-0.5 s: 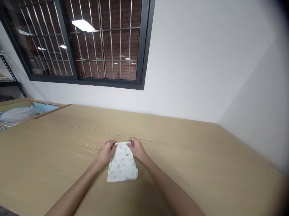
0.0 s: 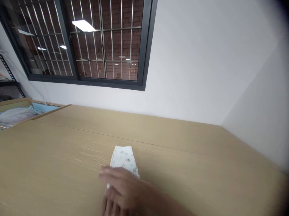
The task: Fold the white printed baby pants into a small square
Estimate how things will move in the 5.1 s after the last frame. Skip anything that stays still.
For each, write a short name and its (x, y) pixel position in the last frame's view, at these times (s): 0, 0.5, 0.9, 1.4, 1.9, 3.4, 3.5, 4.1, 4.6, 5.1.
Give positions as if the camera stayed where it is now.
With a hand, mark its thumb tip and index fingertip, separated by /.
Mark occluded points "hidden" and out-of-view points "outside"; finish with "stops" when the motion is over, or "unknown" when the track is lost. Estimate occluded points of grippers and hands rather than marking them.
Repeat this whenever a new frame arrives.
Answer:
white printed baby pants: (123, 166) (122, 170) (123, 170) (124, 168) (123, 158) (127, 153) (127, 153) (124, 150) (127, 158) (128, 154)
left hand: (125, 198)/(126, 186) (128, 205)/(125, 189) (127, 203)/(125, 187) (111, 185)/(116, 185) (114, 155)/(114, 160) (124, 161)/(122, 146) (124, 162)/(123, 148) (117, 153)/(121, 148) (124, 158)/(121, 151) (134, 186)/(135, 176)
right hand: (108, 191)/(99, 176) (112, 175)/(106, 164) (116, 156)/(111, 147) (130, 175)/(128, 166) (133, 153)/(132, 158) (131, 152)/(132, 141) (130, 153)/(130, 143) (133, 151)/(130, 145) (135, 143)/(136, 140) (121, 163)/(115, 156)

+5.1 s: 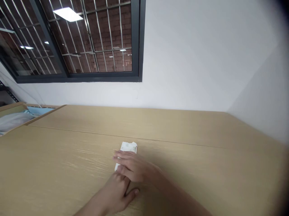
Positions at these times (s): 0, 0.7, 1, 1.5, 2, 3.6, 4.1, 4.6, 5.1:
white printed baby pants: (127, 155) (127, 157) (128, 158) (127, 158) (128, 158) hidden outside outside (129, 178)
left hand: (136, 191)/(136, 178) (130, 178)/(133, 159) (119, 156)/(115, 162) (120, 158)/(117, 164) (121, 159)/(120, 163) unknown
right hand: (119, 167)/(111, 160) (133, 148)/(130, 138) (137, 144)/(134, 137) (134, 149)/(132, 144) (134, 148)/(133, 148) unknown

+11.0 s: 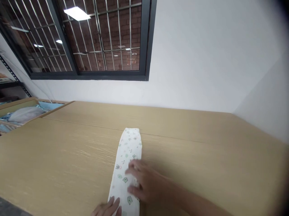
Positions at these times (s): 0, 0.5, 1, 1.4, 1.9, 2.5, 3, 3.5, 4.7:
white printed baby pants: (126, 174) (131, 177) (136, 180) (134, 161) (135, 154) (133, 155) (133, 162) (133, 158) (133, 151)

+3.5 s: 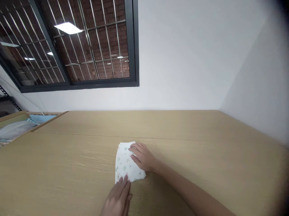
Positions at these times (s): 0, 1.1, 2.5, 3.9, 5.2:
white printed baby pants: (128, 163) (127, 156) (127, 150) (133, 159) (131, 158)
right hand: (132, 155)/(128, 152) (137, 158)/(136, 157) (133, 149)/(133, 138) (135, 141)/(134, 136) (135, 149)/(132, 141)

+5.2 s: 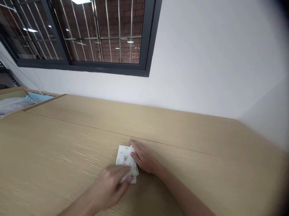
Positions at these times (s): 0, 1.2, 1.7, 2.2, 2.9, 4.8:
white printed baby pants: (127, 163) (126, 165) (126, 165) (126, 165) (123, 165) outside
left hand: (128, 177)/(131, 172) (118, 158)/(113, 166) (118, 157)/(113, 166) (119, 158)/(114, 166) (118, 158)/(114, 162) unknown
right hand: (133, 153)/(130, 141) (133, 152)/(129, 146) (133, 152)/(129, 146) (132, 153)/(130, 144) (128, 155)/(130, 156) (147, 178)/(142, 174)

